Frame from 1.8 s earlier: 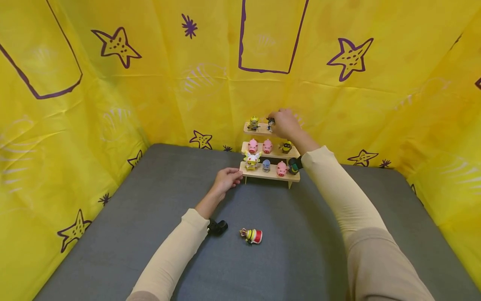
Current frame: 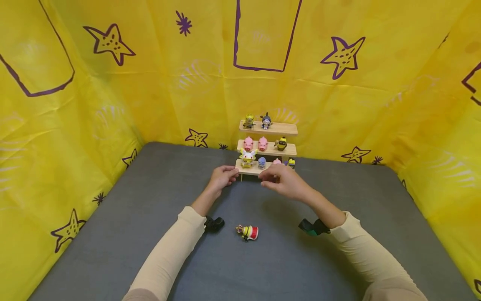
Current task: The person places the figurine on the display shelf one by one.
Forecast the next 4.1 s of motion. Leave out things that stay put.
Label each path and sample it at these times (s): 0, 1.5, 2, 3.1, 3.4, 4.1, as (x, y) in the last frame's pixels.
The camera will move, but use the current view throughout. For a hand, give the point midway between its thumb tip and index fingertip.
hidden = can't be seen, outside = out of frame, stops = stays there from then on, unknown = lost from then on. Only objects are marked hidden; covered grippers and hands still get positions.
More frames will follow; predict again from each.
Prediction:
crowned minion figurine with red cape: (249, 232) (243, 230) (244, 231) (263, 203) (271, 196) (287, 171)
right hand: (258, 182) (240, 237) (244, 232) (262, 201) (271, 193) (286, 167)

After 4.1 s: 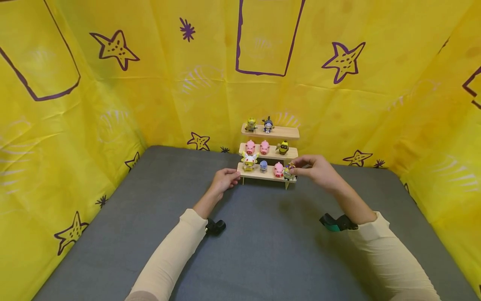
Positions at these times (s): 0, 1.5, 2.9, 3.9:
crowned minion figurine with red cape: (289, 174) (291, 127) (284, 128) (284, 128)
right hand: (288, 169) (292, 120) (283, 122) (286, 118)

